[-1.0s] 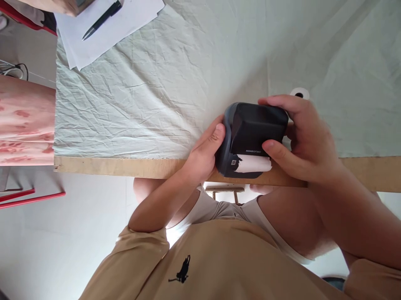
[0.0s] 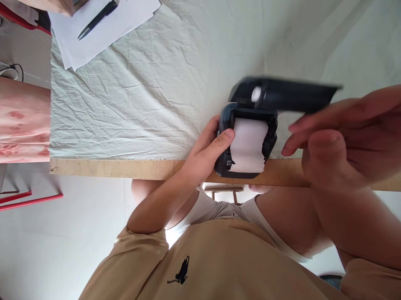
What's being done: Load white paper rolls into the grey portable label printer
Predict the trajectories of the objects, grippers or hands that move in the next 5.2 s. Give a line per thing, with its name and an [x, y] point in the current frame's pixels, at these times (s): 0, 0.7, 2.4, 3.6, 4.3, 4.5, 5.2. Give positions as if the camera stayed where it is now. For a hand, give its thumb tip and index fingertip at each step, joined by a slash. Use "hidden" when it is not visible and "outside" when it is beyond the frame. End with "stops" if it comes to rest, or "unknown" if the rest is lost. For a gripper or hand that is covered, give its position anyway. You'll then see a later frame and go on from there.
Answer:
thin white paper roll with wide core: [249, 140] [254, 145] hidden [339, 86] stops
left hand: [238, 121]/[238, 121] [243, 132]/[244, 127] [240, 120]/[238, 123] [235, 119]/[237, 124] [239, 134]/[232, 108] [252, 150]/[229, 102] [251, 169]/[230, 100]

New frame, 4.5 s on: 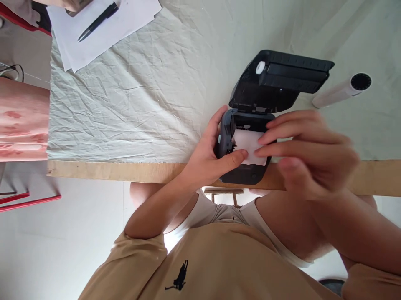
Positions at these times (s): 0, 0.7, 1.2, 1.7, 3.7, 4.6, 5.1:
grey portable label printer: [246, 137] [250, 144] [249, 145] [247, 143] stops
thick white paper roll with narrow core: [249, 145] hidden hidden hidden [355, 110] [299, 112] [299, 112]
left hand: [253, 154]/[230, 105] [252, 174]/[231, 103] [246, 140]/[242, 122] [234, 113]/[237, 136] [235, 121]/[228, 116] [238, 122]/[231, 117] [235, 126]/[231, 116]
right hand: [275, 154]/[256, 155] [277, 130]/[270, 100] [243, 156]/[246, 116] [256, 156]/[248, 111] [292, 118]/[305, 115] unknown

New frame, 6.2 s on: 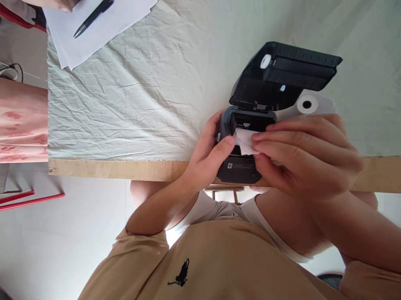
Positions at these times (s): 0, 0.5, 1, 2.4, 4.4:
thin white paper roll with wide core: [247, 140] [255, 144] hidden hidden [251, 145]
left hand: [226, 136]/[231, 114] [246, 158]/[228, 98] [251, 160]/[225, 101] [216, 116]/[235, 122] unknown
right hand: [250, 143]/[251, 152] [305, 144]/[277, 141] [277, 146]/[264, 126] [257, 148]/[267, 101] [260, 127]/[256, 142]

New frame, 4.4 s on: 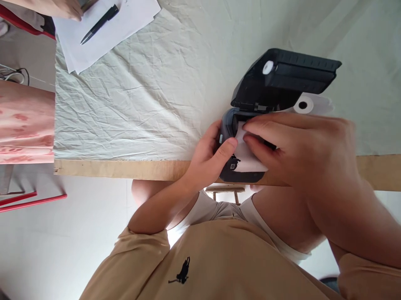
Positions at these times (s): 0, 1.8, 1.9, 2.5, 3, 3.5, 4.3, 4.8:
thin white paper roll with wide core: [249, 143] [367, 79] stops
thick white paper roll with narrow core: [302, 106] [302, 106] [302, 106] [293, 112] [295, 114] [292, 143] [248, 130] [249, 140]

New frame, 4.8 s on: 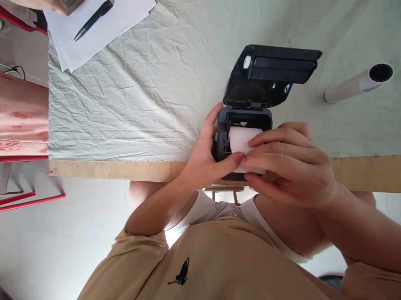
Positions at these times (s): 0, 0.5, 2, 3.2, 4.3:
thick white paper roll with narrow core: [245, 143] [249, 148] hidden [250, 142] [345, 106]
left hand: [246, 152]/[227, 100] [252, 162]/[222, 104] [214, 114]/[234, 124] [232, 127]/[237, 131] [234, 120]/[237, 133]
right hand: [248, 159]/[246, 168] [281, 130]/[313, 63] [247, 158]/[254, 98] [274, 126]/[262, 136] [284, 116]/[300, 112]

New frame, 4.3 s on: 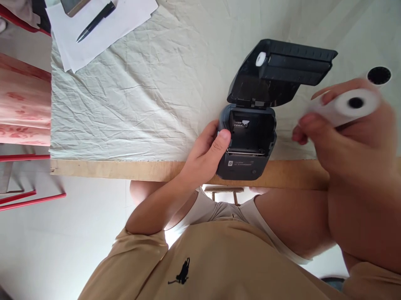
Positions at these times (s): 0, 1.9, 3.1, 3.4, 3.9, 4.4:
grey portable label printer: [247, 136] [247, 136] [246, 137] [247, 142] [248, 145] [251, 143]
thin white paper roll with wide core: [373, 78] [258, 140] [249, 145] hidden hidden hidden
thick white paper roll with narrow core: [343, 108] [298, 102] stops
left hand: [234, 121]/[237, 133] [233, 130]/[236, 129] [251, 160]/[225, 103] [250, 166]/[224, 107] [252, 154]/[235, 128] unknown
right hand: [283, 118]/[299, 113] [255, 145]/[258, 147] unknown

